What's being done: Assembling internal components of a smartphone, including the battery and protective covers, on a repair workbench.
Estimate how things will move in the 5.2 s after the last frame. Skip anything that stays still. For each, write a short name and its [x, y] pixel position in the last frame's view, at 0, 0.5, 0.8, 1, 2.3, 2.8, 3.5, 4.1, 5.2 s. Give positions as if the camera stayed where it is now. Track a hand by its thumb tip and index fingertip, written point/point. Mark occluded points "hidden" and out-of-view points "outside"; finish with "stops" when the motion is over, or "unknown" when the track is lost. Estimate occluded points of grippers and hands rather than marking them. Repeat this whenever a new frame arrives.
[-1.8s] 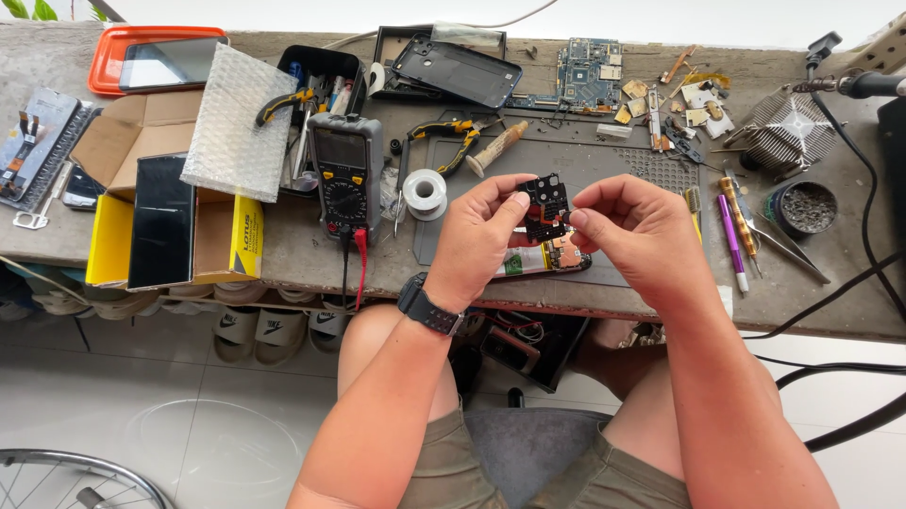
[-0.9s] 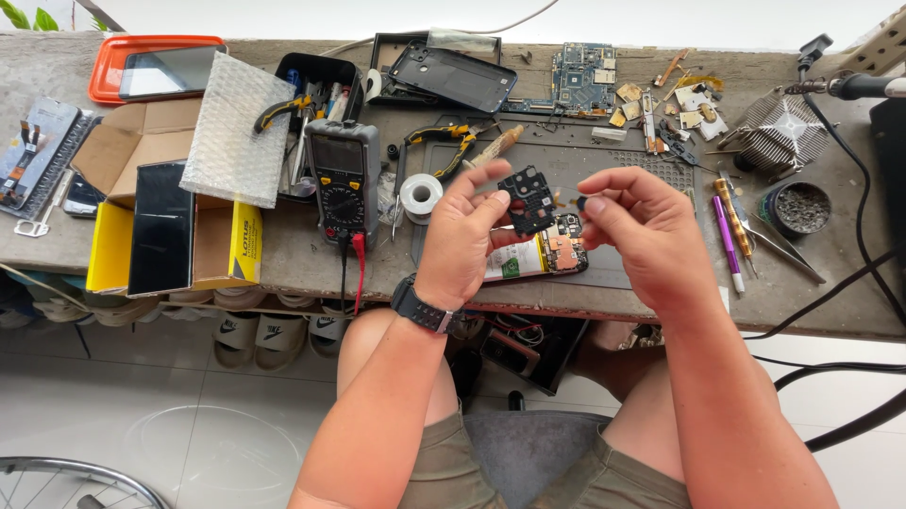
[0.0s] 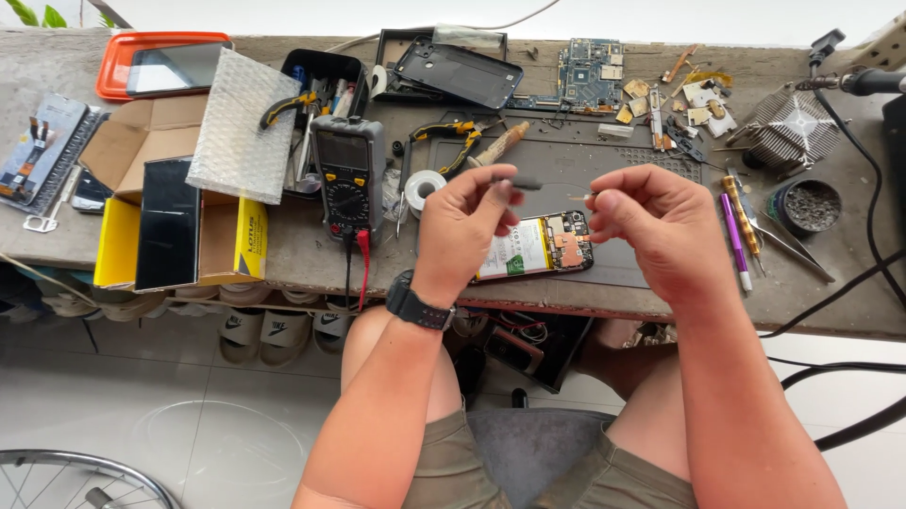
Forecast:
black plastic motherboard cover: [520, 182] [513, 204] [523, 210] [527, 211] hidden hidden hidden hidden hidden
small fingerprint sensor with flex cable: [589, 198] [583, 237] [575, 238] [566, 236] [556, 236] hidden hidden hidden hidden
left hand: [510, 183]/[516, 172] [498, 202]/[500, 167] [508, 194]/[522, 185] [512, 196]/[519, 182] [549, 238]/[546, 234] [555, 244]/[559, 231] stops
right hand: [601, 193]/[596, 185] [589, 247]/[581, 233] [584, 240]/[569, 237] [571, 242]/[557, 235] [597, 211]/[586, 206] [595, 207]/[588, 202] [589, 270]/[575, 265] [589, 275]/[567, 269] [590, 273]/[565, 264]

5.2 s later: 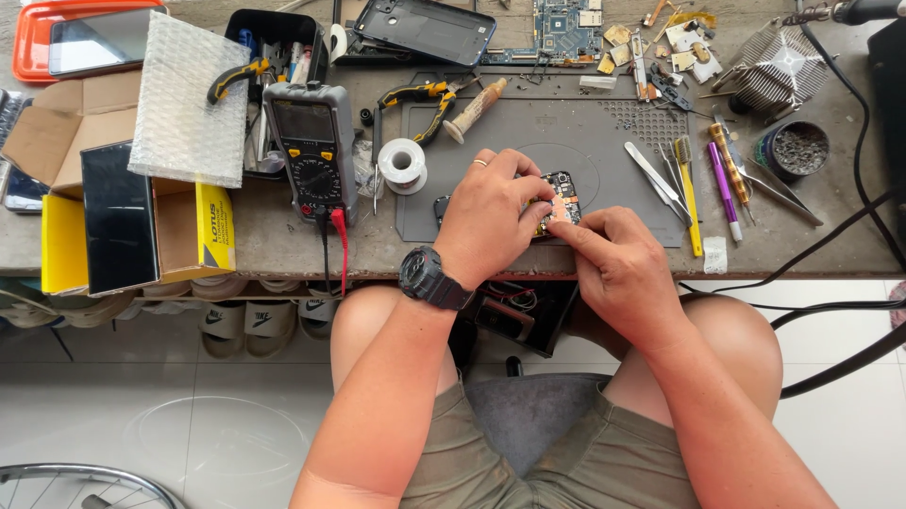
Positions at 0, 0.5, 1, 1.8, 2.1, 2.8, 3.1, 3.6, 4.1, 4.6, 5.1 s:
left hand: [545, 205]/[544, 200] [546, 203]/[545, 200] [546, 205]/[544, 200] [546, 206]/[545, 200] [546, 206]/[546, 200] [530, 186]/[550, 187] [492, 162]/[523, 158] [476, 155]/[510, 149] [469, 152]/[499, 147] [495, 175]/[498, 163] [503, 200]/[485, 163]
right hand: [580, 236]/[554, 228] [582, 236]/[556, 226] [581, 237]/[554, 229] [579, 239]/[551, 235] [580, 235]/[552, 232] [578, 238]/[551, 233] [581, 236]/[548, 232] [582, 233]/[547, 232] [587, 236]/[547, 235] [581, 230]/[557, 222] [589, 218]/[582, 200]

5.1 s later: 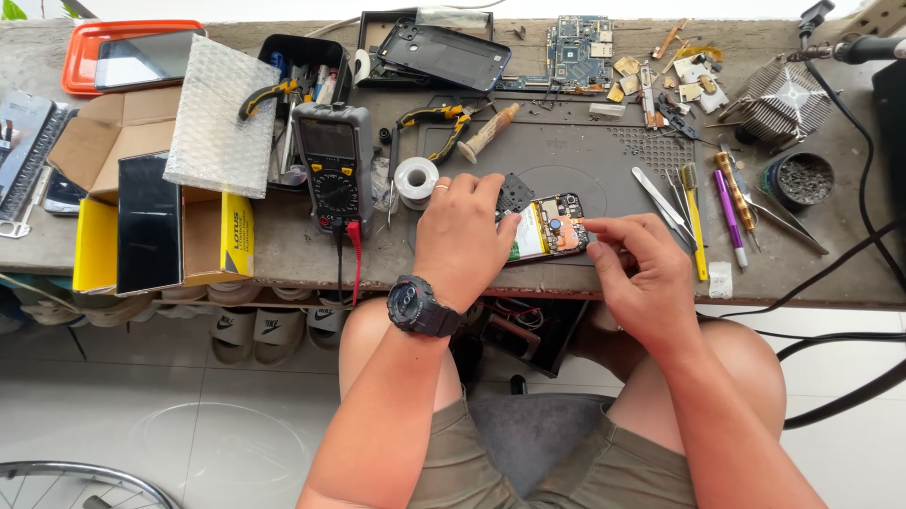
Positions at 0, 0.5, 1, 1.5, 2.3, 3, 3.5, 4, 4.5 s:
black plastic motherboard cover: [515, 194] [573, 193] [545, 172] [561, 184] [591, 170] [584, 183] [582, 184] [596, 168] [595, 170]
left hand: [512, 219]/[496, 184] [577, 218]/[562, 165] [522, 182]/[524, 173] [545, 204]/[537, 191] [465, 155]/[475, 153] [463, 154]/[473, 155] [464, 155]/[474, 155] [499, 170]/[506, 165] [543, 199]/[547, 193]
right hand: [595, 240]/[588, 222] [605, 194]/[607, 166] [555, 200]/[570, 150] [554, 217]/[567, 161] [590, 208]/[598, 150] [588, 218]/[582, 168] [589, 219]/[580, 170] [590, 196]/[591, 161] [779, 260]/[768, 247]

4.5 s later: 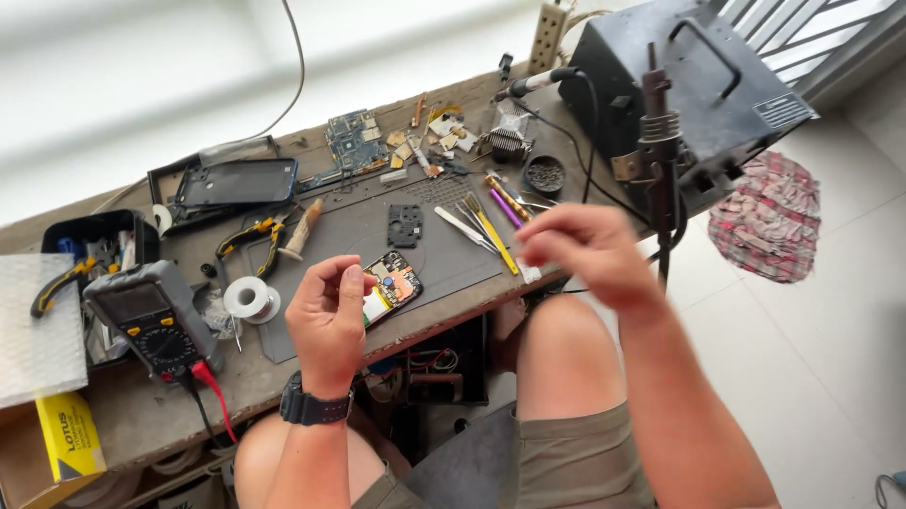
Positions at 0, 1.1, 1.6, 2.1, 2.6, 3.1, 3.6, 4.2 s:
black power plug with cord: [505, 64] [505, 64] [527, 55] [537, 60] [546, 42] [542, 51] [548, 44] [539, 35]
beige power strip: [546, 38] [546, 38] [546, 38] [546, 38] [545, 35] [547, 41] [536, 50] [514, 54]
left hand: [355, 268]/[358, 262] [539, 148]/[476, 117] [534, 143]/[462, 112] [525, 16]/[527, 0] [549, 16]/outside [555, 26]/[546, 15] [549, 23]/[537, 17] [535, 14]/[527, 24]
right hand: [530, 242]/[518, 236] [526, 101]/[515, 84] [537, 79]/[529, 85] [546, 64]/[548, 63] [549, 52]/[541, 52] [544, 70]/[545, 61] [555, 71]/[554, 58] [546, 62]/[545, 51]

